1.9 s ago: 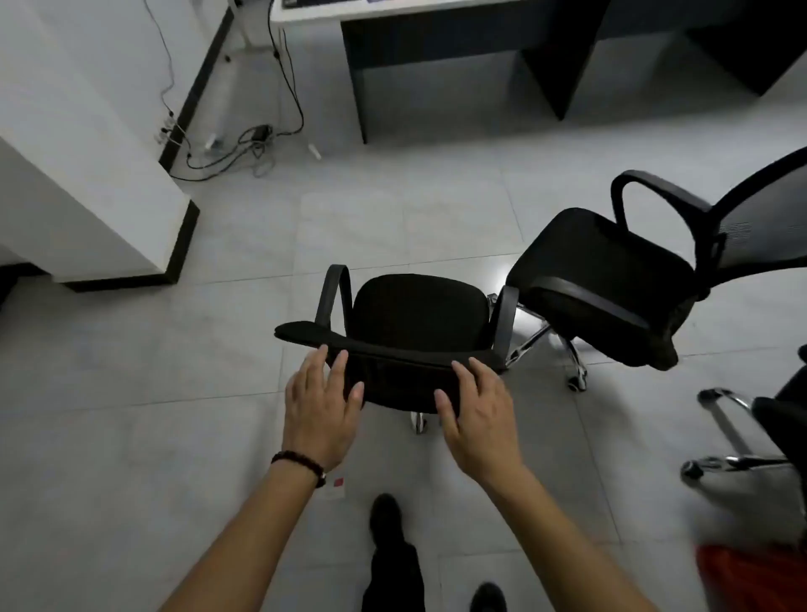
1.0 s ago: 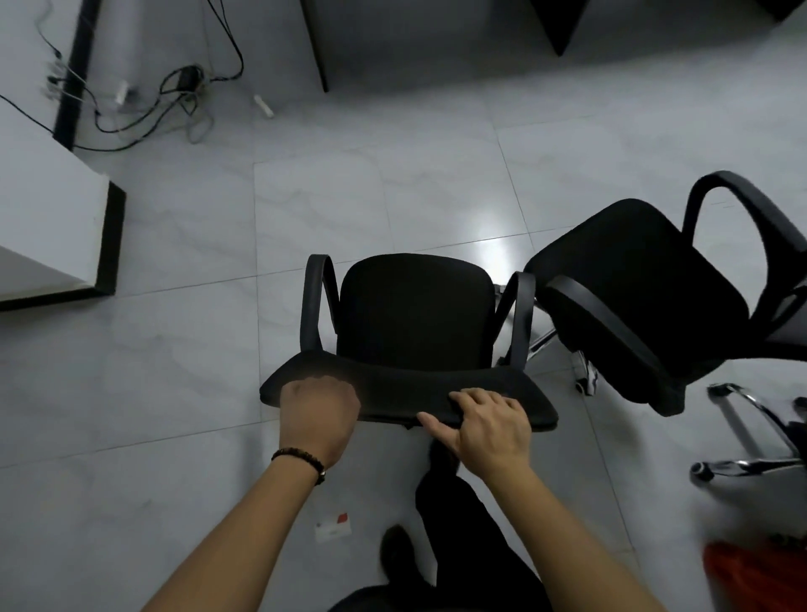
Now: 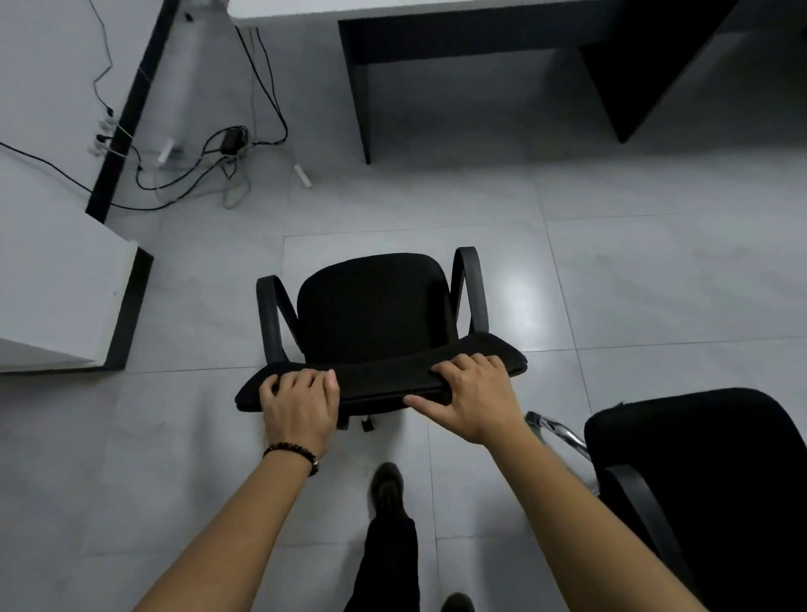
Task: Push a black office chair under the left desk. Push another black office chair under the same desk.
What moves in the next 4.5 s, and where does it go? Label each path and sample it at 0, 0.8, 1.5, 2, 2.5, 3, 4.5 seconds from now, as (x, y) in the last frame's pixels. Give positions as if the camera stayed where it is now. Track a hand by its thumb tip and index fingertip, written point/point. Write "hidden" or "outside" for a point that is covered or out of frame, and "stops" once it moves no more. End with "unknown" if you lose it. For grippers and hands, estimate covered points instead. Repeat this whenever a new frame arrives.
black mesh office chair: (376, 331) (431, 176) (417, 124) (425, 131) (422, 135) (416, 149) (416, 149)
left hand: (325, 374)/(323, 391) (395, 129)/(387, 162) (393, 55)/(385, 85) (401, 53)/(390, 83) (399, 49)/(390, 78) (402, 51)/(402, 60) outside
right hand: (410, 394)/(438, 372) (482, 161)/(487, 158) (466, 74)/(473, 78) (472, 72)/(480, 75) (471, 74)/(480, 72) (478, 52)/(478, 61) outside

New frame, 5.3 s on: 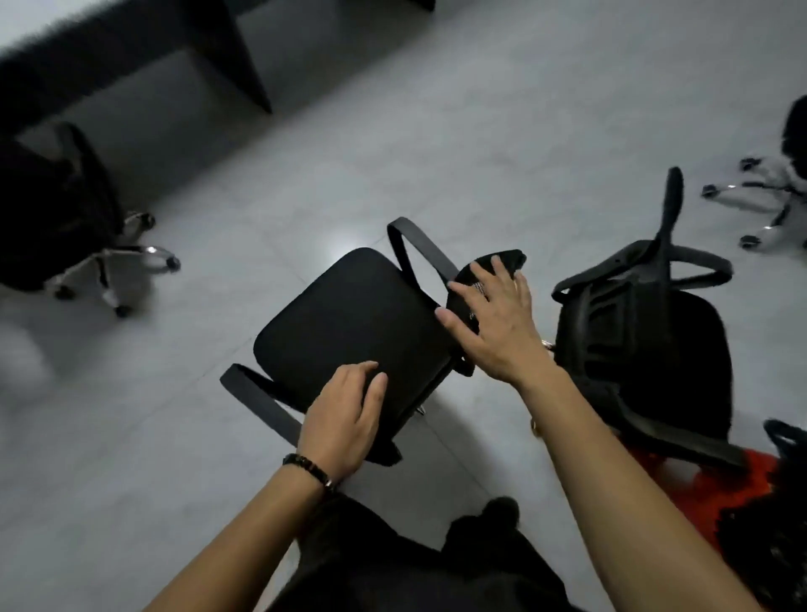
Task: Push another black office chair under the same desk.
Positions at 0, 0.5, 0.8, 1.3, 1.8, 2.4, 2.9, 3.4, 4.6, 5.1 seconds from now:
black mesh office chair: (378, 347) (370, 352) (329, 318) (297, 235) (331, 175) (299, 116) (234, 65) (189, 26) (168, 33) (173, 35)
left hand: (381, 376)/(379, 363) (331, 406)/(328, 435) (270, 314)/(272, 350) (228, 252)/(227, 284) (312, 174)/(283, 196) (266, 87)/(241, 111) (184, 21)/(168, 50) outside/(125, 6) outside outside
right hand: (443, 309)/(450, 284) (415, 367)/(426, 341) (359, 289)/(387, 281) (307, 245)/(339, 234) (393, 150)/(386, 143) (343, 77)/(338, 72) (261, 22)/(261, 16) outside outside outside

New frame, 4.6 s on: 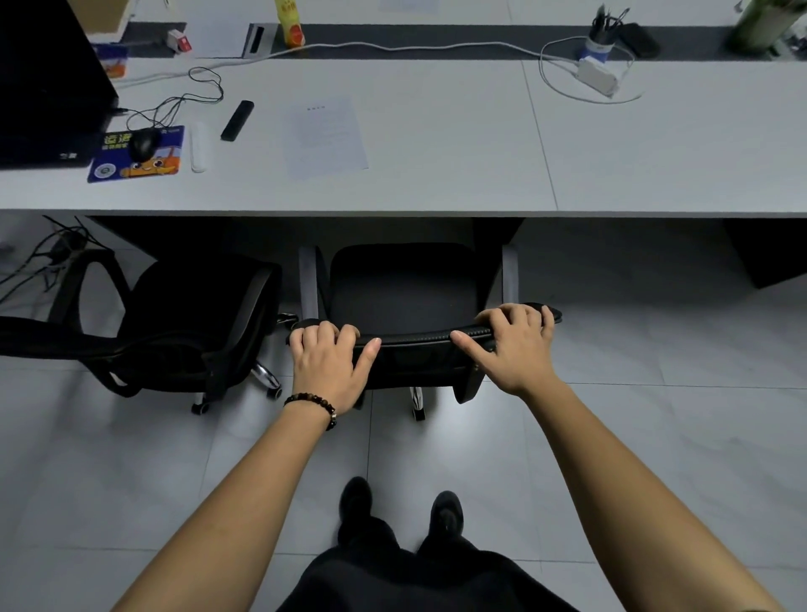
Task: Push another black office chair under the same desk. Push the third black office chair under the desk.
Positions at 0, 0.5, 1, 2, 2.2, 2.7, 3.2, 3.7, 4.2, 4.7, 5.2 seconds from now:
black mesh office chair: (177, 328) (177, 328) (177, 328) (166, 327) (162, 328) (239, 326) stops
left hand: (372, 341)/(351, 342) (369, 338)/(348, 340) (282, 333)/(267, 310) (120, 356)/(138, 335) (132, 357)/(141, 334) (197, 457)/(214, 431) outside unknown
right hand: (459, 332)/(480, 324) (457, 330)/(481, 329) (369, 329)/(388, 322) (277, 327)/(305, 332) (277, 328)/(306, 330) (311, 527)/(346, 509) outside unknown

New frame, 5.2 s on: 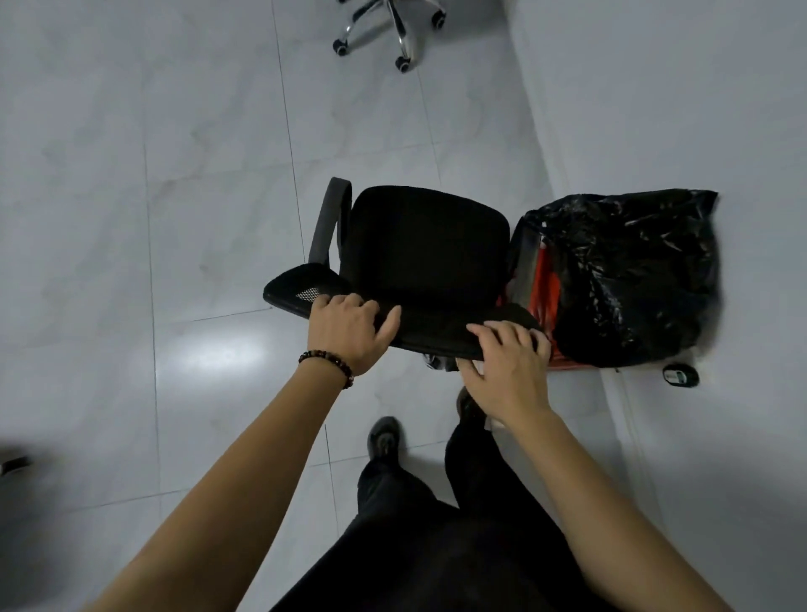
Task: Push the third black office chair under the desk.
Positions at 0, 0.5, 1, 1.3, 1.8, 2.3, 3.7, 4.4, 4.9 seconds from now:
black mesh office chair: (419, 275) (405, 270) (260, 272) (142, 299) outside outside outside outside outside
left hand: (394, 306)/(373, 326) (372, 317)/(359, 356) (216, 325)/(217, 345) (74, 343)/(100, 370) outside outside outside outside outside
right hand: (463, 355)/(473, 332) (441, 338)/(466, 304) (285, 277)/(304, 252) (126, 278)/(163, 254) outside outside outside outside outside

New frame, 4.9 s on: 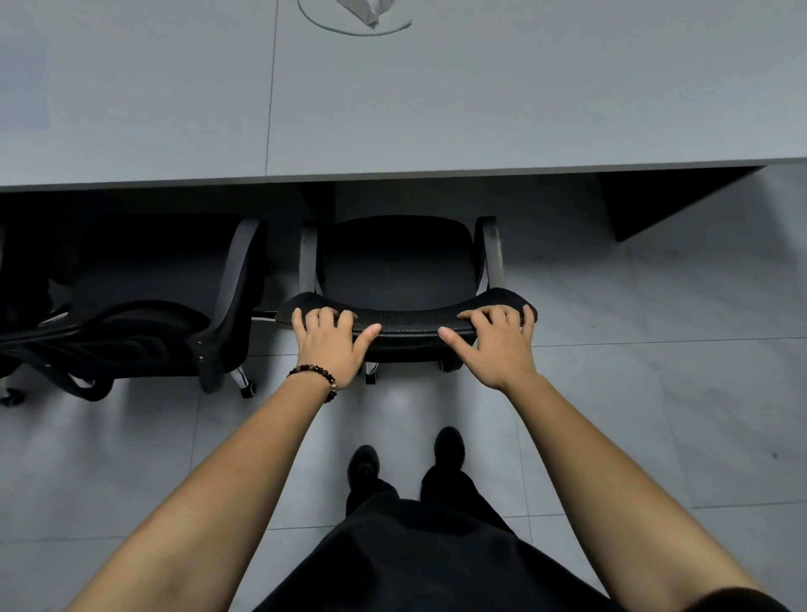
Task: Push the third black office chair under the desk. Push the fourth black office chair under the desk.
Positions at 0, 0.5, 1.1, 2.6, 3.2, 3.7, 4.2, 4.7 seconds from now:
left hand: (373, 325)/(350, 322) (374, 317)/(357, 315) (319, 408)/(316, 385) outside unknown
right hand: (447, 327)/(462, 315) (452, 320)/(463, 310) (463, 420)/(488, 387) outside unknown

